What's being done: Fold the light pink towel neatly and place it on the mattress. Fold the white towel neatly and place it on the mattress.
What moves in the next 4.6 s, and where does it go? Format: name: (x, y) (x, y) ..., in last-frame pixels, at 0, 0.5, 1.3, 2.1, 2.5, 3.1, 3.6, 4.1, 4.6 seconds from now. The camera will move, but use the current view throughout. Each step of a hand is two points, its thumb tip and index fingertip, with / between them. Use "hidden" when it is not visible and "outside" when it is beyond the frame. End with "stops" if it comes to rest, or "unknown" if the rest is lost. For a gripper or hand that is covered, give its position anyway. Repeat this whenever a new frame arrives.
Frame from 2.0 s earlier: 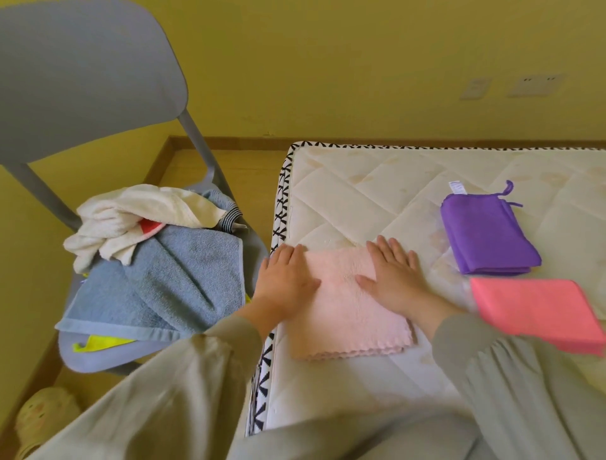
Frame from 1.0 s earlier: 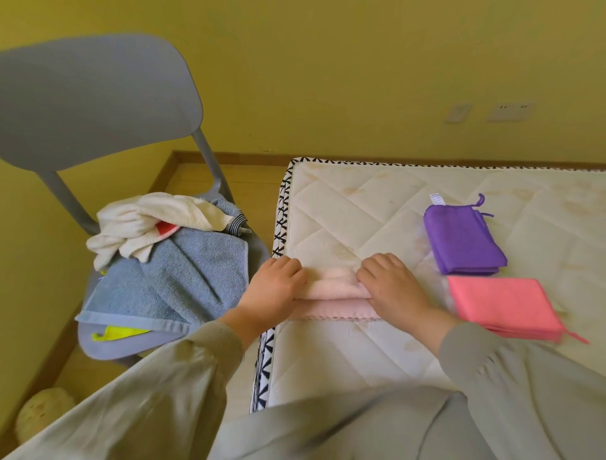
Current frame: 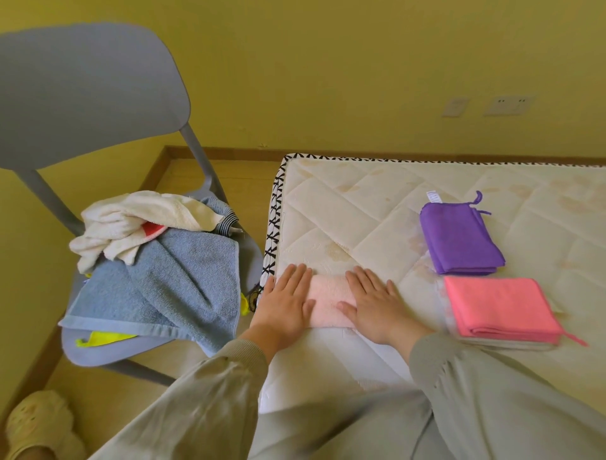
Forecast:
light pink towel: (329, 301) (331, 301) (351, 256) (482, 189) (512, 239) (490, 244) (503, 228) stops
left hand: (311, 296)/(309, 266) (299, 316)/(294, 280) (326, 276)/(323, 267) (440, 231)/(435, 231) (468, 255)/(463, 228) (467, 257)/(460, 231) (456, 233)/(449, 202) (347, 212)/(337, 166) (196, 238)/(173, 192)
right hand: (338, 300)/(349, 269) (355, 305)/(365, 283) (431, 233)/(383, 245) (498, 184)/(498, 170) (527, 221)/(516, 218) (491, 239)/(484, 221) (489, 210)/(485, 193) (382, 193)/(381, 163) (248, 226)/(251, 188)

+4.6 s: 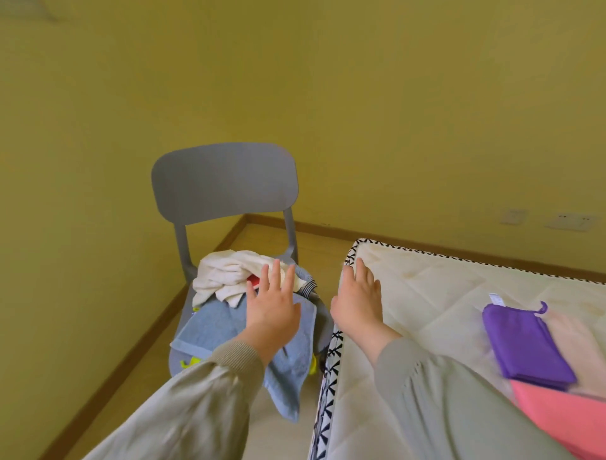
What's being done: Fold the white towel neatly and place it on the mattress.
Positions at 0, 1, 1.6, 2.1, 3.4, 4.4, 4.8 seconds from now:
white towel with red print: (232, 274) (234, 275) (276, 234) (347, 214) (417, 237) (421, 253) (451, 177)
left hand: (298, 296)/(289, 259) (255, 240)/(260, 237) (266, 133)/(284, 116) (363, 3)/(397, 14) outside outside outside
right hand: (338, 294)/(343, 265) (289, 249)/(287, 255) (284, 177)/(290, 167) (418, 71)/(409, 67) outside/(522, 1) outside outside

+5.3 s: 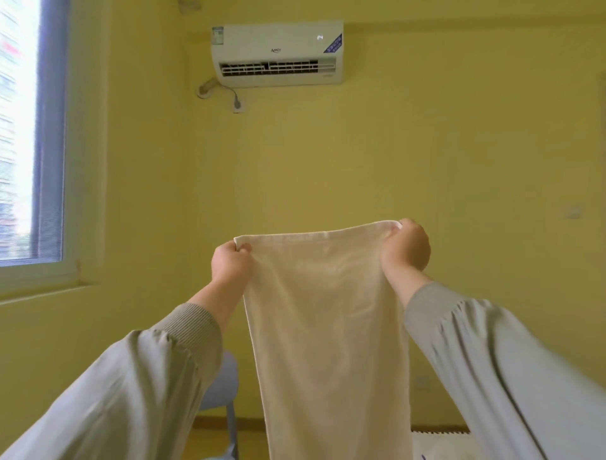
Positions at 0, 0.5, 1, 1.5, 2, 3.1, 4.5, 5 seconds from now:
white towel with red print: (329, 356) (333, 373) (326, 428) outside outside outside outside outside
left hand: (240, 245)/(251, 252) (240, 263)/(243, 275) (259, 332)/(261, 340) (265, 423)/(272, 432) outside outside (273, 435)/(279, 429) outside/(285, 446)
right hand: (404, 230)/(397, 233) (397, 252)/(391, 245) (375, 325)/(373, 327) (358, 413)/(361, 423) outside outside (349, 427)/(347, 423) outside/(339, 438)

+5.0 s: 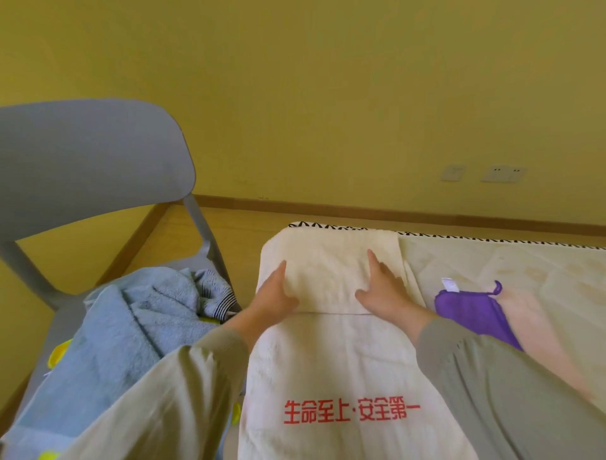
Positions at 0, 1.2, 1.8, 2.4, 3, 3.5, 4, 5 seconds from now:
white towel with red print: (341, 340) (358, 370) (351, 373) (350, 370) (342, 366) stops
left hand: (296, 299)/(284, 258) (305, 367)/(297, 385) (278, 414)/(291, 427) outside (310, 352)/(307, 321) (314, 321)/(300, 291) (312, 321)/(299, 290) (278, 283)/(261, 268)
right hand: (357, 291)/(369, 250) (429, 381)/(429, 381) (438, 421)/(428, 425) outside (369, 340)/(366, 314) (373, 308)/(381, 285) (367, 294)/(372, 271) (343, 308)/(349, 282)

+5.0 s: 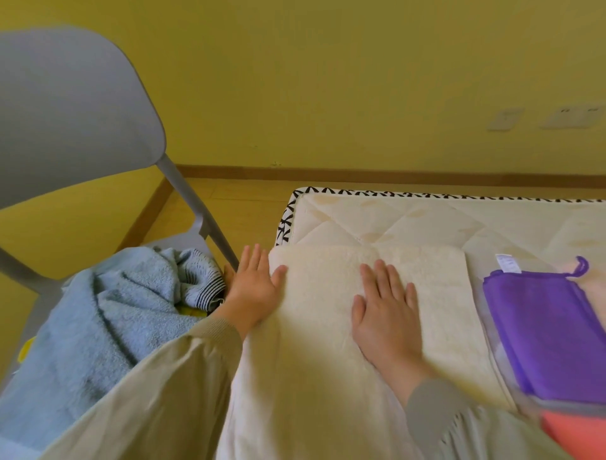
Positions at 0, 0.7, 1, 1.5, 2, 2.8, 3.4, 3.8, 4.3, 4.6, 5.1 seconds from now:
white towel with red print: (350, 351) (350, 351) (350, 351) (350, 351) (364, 367) (379, 387) hidden hidden hidden hidden hidden
left hand: (279, 263)/(261, 245) (311, 313)/(294, 276) (305, 334)/(284, 294) (364, 374)/(354, 321) (363, 375)/(359, 326) (366, 229)/(341, 149) unknown
right hand: (360, 294)/(367, 261) (401, 300)/(412, 269) (411, 330)/(423, 294) (444, 342)/(457, 323) (460, 314)/(464, 318) (445, 212)/(435, 196) unknown

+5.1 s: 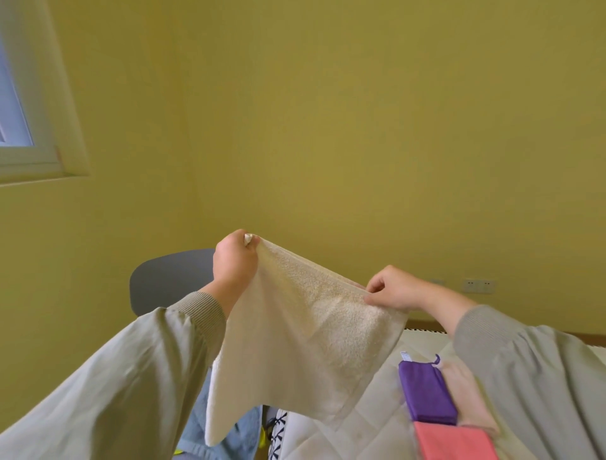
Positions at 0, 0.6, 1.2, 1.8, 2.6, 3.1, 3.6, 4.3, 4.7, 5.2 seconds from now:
white towel with red print: (298, 337) (299, 338) (322, 371) (327, 394) (329, 414) (330, 425) (328, 429) stops
left hand: (248, 236)/(244, 252) (245, 248)/(239, 264) (249, 278)/(242, 299) (264, 313)/(260, 327) (269, 363)/(276, 365) (257, 417)/(268, 412) (250, 445)/(266, 442) (302, 428)/(302, 401) (308, 418)/(309, 393) (312, 417)/(308, 393)
right hand: (362, 299)/(369, 307) (380, 293)/(389, 299) (392, 299)/(398, 304) (382, 330)/(392, 324) (384, 377)/(378, 372) (396, 437)/(392, 430) outside (349, 424)/(347, 408) (354, 420)/(355, 395) (363, 414)/(372, 396)

